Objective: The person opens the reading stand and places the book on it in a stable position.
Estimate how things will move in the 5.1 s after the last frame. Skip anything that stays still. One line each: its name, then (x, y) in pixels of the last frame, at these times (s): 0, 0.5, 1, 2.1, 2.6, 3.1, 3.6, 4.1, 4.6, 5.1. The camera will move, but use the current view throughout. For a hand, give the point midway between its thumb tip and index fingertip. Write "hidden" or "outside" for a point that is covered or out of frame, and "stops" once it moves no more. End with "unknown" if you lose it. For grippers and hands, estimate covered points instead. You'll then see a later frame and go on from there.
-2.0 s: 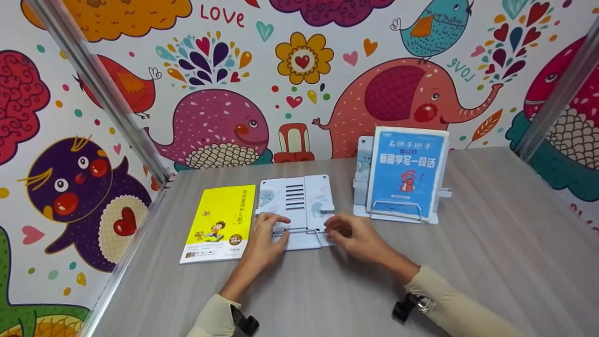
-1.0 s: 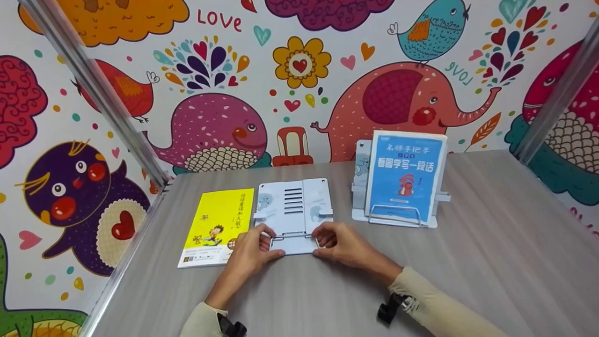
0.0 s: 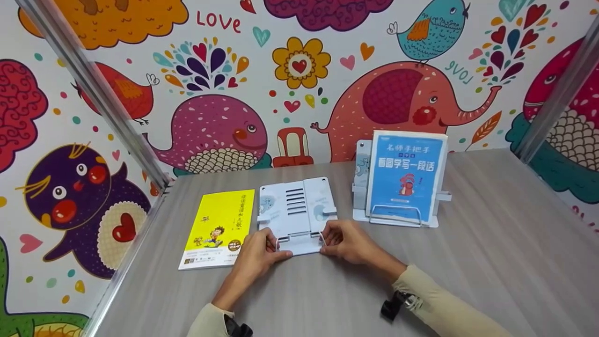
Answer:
left hand: (283, 255) (285, 254) (262, 227) (269, 239) (267, 236) (265, 230) (262, 226) stops
right hand: (322, 251) (321, 252) (333, 220) (338, 227) (337, 222) (338, 217) (340, 219) (331, 222) (327, 222) (341, 234)

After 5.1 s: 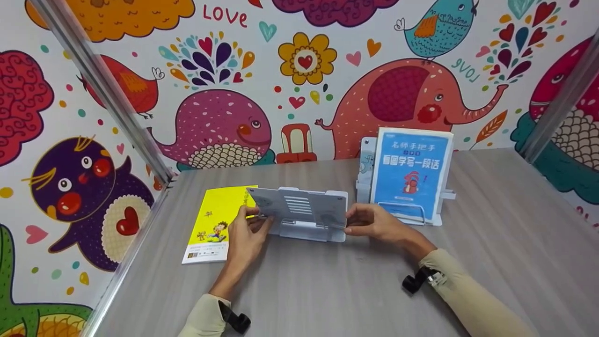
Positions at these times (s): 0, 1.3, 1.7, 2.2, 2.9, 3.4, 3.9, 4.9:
left hand: (266, 219) (268, 193) (260, 185) (281, 208) (288, 209) (285, 205) (298, 213) (304, 215)
right hand: (344, 231) (310, 250) (310, 244) (328, 233) (324, 238) stops

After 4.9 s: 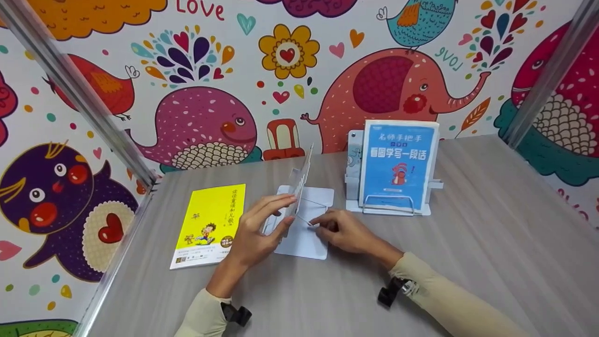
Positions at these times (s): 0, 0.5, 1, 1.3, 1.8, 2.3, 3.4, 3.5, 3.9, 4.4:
pale blue folding reading stand: (299, 203) (294, 204) (294, 203) (294, 202) (296, 203) (294, 197) (290, 190) (290, 190) (292, 188) (294, 184)
left hand: (293, 213) (279, 193) (283, 197) (282, 199) (276, 202) (272, 209) (266, 215) (267, 214) (271, 216) (279, 216)
right hand: (313, 232) (289, 257) (276, 245) (281, 244) (291, 238) (313, 228) (299, 242) (301, 241) (308, 233) (318, 226)

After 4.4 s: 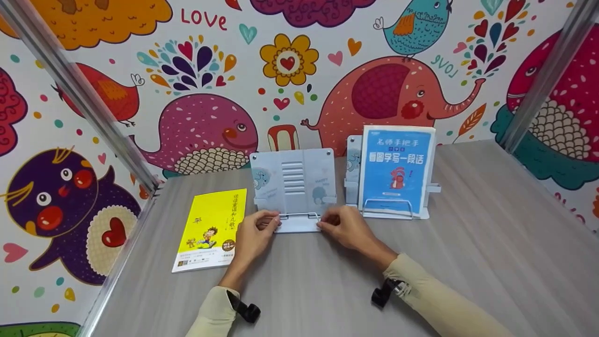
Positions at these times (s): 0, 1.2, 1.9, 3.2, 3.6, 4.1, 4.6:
yellow book: (212, 228) (212, 228) (215, 227) (217, 215) (212, 200) (219, 181) (242, 167)
left hand: (279, 220) (278, 212) (196, 223) (186, 216) (179, 205) (187, 192) (213, 182)
right hand: (318, 229) (319, 219) (256, 254) (243, 244) (239, 234) (257, 215) (284, 199)

